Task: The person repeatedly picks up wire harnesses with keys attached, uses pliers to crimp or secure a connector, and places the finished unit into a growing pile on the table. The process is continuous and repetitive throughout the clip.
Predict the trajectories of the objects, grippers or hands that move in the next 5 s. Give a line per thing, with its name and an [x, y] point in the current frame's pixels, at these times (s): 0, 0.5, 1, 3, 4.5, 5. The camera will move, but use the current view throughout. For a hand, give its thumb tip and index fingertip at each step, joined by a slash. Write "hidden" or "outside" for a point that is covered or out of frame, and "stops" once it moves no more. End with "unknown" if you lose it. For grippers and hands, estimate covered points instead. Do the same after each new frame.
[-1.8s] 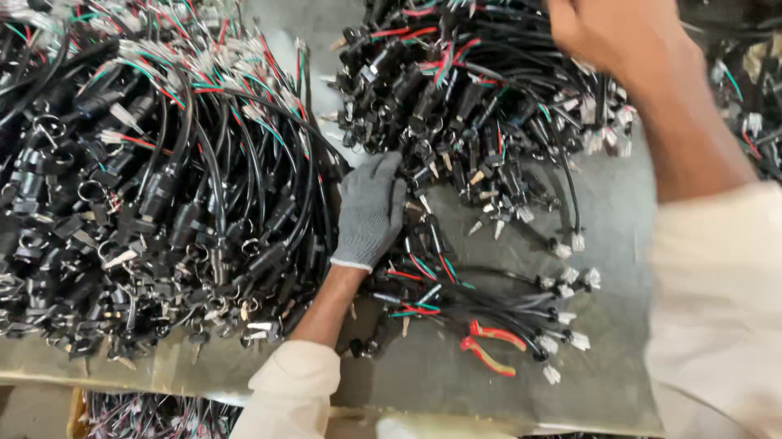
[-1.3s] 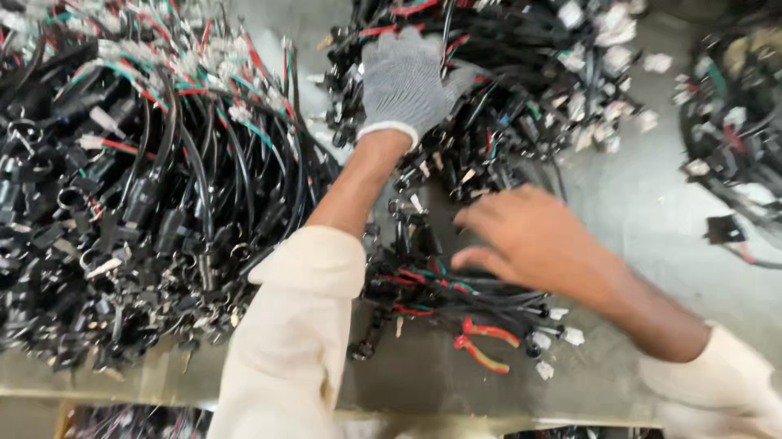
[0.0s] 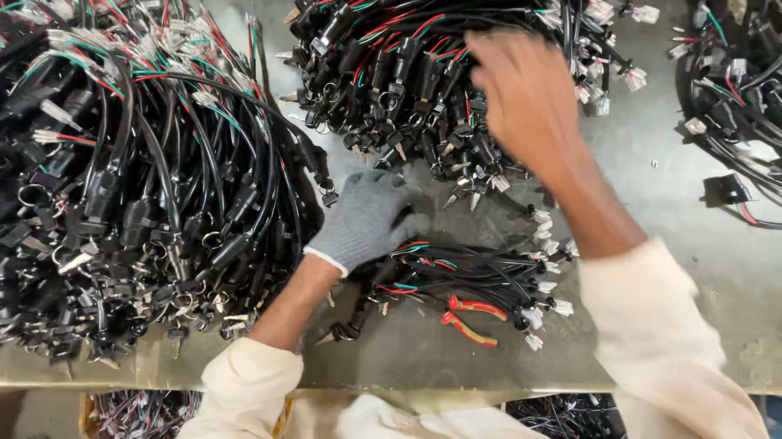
black key switch wire harness: [479, 44] [475, 127] hidden hidden hidden hidden
black key switch wire harness: hidden hidden hidden hidden outside [492, 69]
left hand: [419, 223]/[409, 198] [368, 161]/[360, 136] [370, 2]/outside unknown
right hand: [474, 86]/[471, 50] [493, 127]/[474, 121] [446, 314]/[451, 272] unknown

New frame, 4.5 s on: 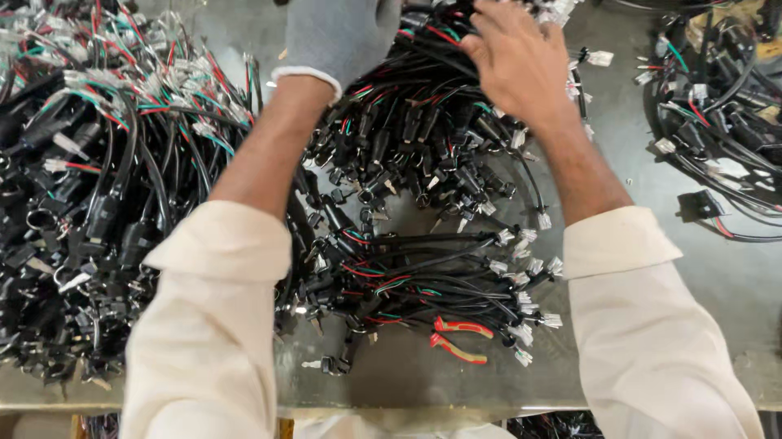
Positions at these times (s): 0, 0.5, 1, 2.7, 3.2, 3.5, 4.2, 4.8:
black key switch wire harness: hidden hidden hidden hidden [426, 298] [386, 304] [265, 375] [352, 415]
black key switch wire harness: [446, 30] [457, 100] hidden hidden hidden hidden hidden hidden
black key switch wire harness: hidden hidden [404, 46] [402, 200] [427, 264] [397, 270] stops
right hand: [448, 36]/[462, 8] [464, 86]/[457, 83] [472, 176]/[479, 141] [507, 73]/[512, 63] [464, 262]/[462, 229] [439, 293]/[435, 240] [420, 302]/[446, 233] outside

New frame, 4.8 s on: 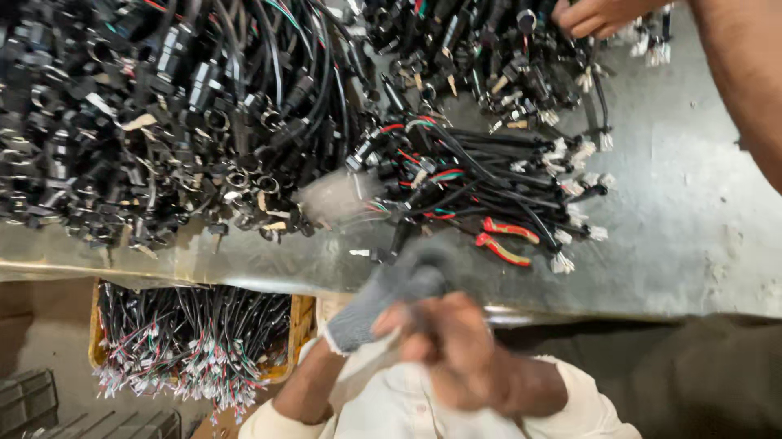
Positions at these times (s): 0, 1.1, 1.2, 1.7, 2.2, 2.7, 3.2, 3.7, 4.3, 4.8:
black key switch wire harness: [409, 293] [456, 250] [461, 253] [497, 260] [501, 263] [480, 263] [409, 240] [408, 244] [421, 234] [426, 240]
left hand: [421, 254]/[424, 252] [439, 256]/[452, 241] [439, 257]/[456, 260] [461, 274]/[457, 283] [480, 289]/[485, 280] [457, 259]/[478, 281] [377, 201]/[406, 180] [383, 218]/[405, 226] [339, 178]/[380, 155] [375, 195]/[408, 179]
right hand: [389, 348]/[382, 329] [456, 264]/[429, 226] [455, 260]/[426, 240] [522, 202]/[499, 227] [545, 216]/[511, 253] [540, 180]/[501, 224] [427, 251]/[397, 223] [409, 262]/[411, 255] [429, 244]/[430, 226] [431, 244]/[431, 228]

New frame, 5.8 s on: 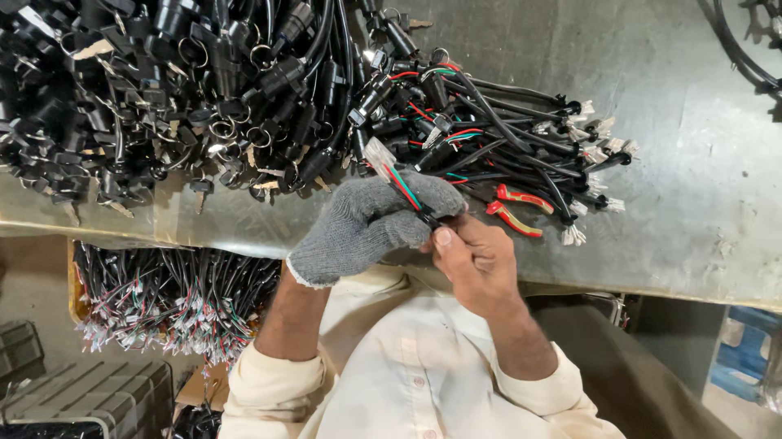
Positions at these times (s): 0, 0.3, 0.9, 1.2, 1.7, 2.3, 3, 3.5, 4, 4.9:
small bundle of key harnesses: [486, 132] [486, 132] [486, 132] [486, 132] [486, 132] [486, 132] [534, 25] [585, 53] stops
black key switch wire harness: [435, 224] [457, 248] [450, 235] [440, 240] [584, 303] [301, 166] [360, 140] [336, 203] [314, 208] [445, 139]
left hand: [423, 231]/[441, 201] [434, 242]/[451, 225] [447, 243]/[465, 216] [420, 228]/[434, 205] [530, 329]/[523, 314] [331, 264]/[346, 267] [377, 235]/[411, 201] [448, 220]/[443, 185] [449, 243]/[431, 217] [475, 254]/[485, 212]
right hand: [443, 231]/[433, 246] [464, 228]/[453, 259] [462, 235]/[457, 238] [482, 218]/[477, 221] outside/[760, 295] [457, 182]/[489, 91] [496, 63]/outside [457, 238]/[450, 199] [466, 233]/[449, 206] [469, 243]/[449, 240]

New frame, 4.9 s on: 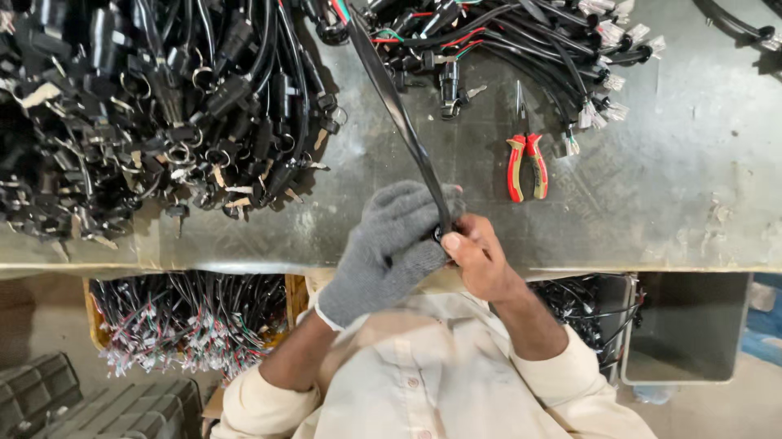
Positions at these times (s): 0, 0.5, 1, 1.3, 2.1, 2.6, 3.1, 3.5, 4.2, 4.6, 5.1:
red and yellow pliers: [525, 151] [525, 151] [525, 151] [528, 161] [445, 228] [439, 233] [432, 247] [432, 231] [436, 195] [478, 159] [478, 159]
black key switch wire harness: [409, 134] [355, 167] [393, 127] [446, 127] [452, 187] [446, 150] [452, 157] [451, 155] hidden hidden hidden
left hand: [446, 248]/[450, 204] [434, 262]/[442, 253] [396, 206]/[406, 189] [405, 220]/[418, 205] [413, 265]/[415, 199] [414, 253]/[388, 195] [391, 251]/[391, 201] [413, 252]/[395, 189] [359, 214]/[338, 152] [317, 174]/[274, 100] [406, 181]/[394, 133]
right hand: [452, 236]/[433, 234] [440, 269]/[414, 254] [486, 170]/[533, 151] [519, 161]/[531, 154] [423, 231]/[432, 211] [430, 237]/[437, 222] [408, 255]/[426, 242] [420, 238]/[429, 220] [415, 215]/[439, 183] unknown

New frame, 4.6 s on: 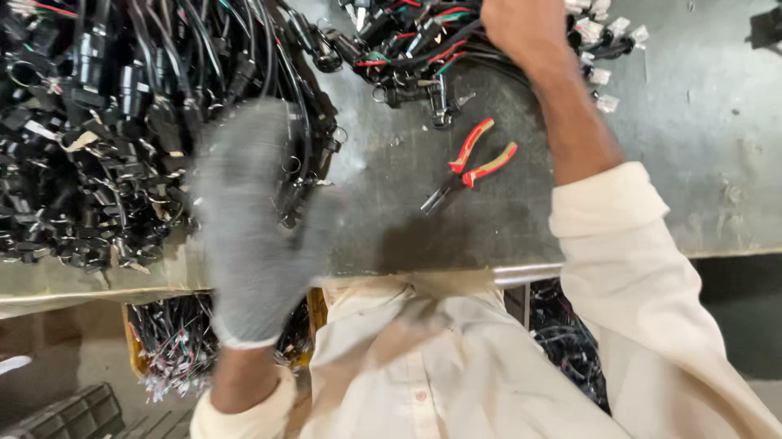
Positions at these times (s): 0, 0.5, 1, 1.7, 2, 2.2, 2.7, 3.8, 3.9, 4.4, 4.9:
black key switch wire harness: hidden [476, 59] [461, 199] [407, 219] [456, 207] [572, 292] [439, 123] [328, 208] [318, 205] [344, 162] [361, 234]
left hand: [319, 189]/[273, 127] [401, 189]/[384, 145] [453, 254]/[462, 245] [375, 189]/[390, 185] [442, 235]/[459, 217] [521, 311]/[526, 301] [408, 212]/[432, 203] [423, 231]/[413, 206] [426, 236]/[417, 214] [422, 228]/[408, 199] [436, 281]/[446, 252]

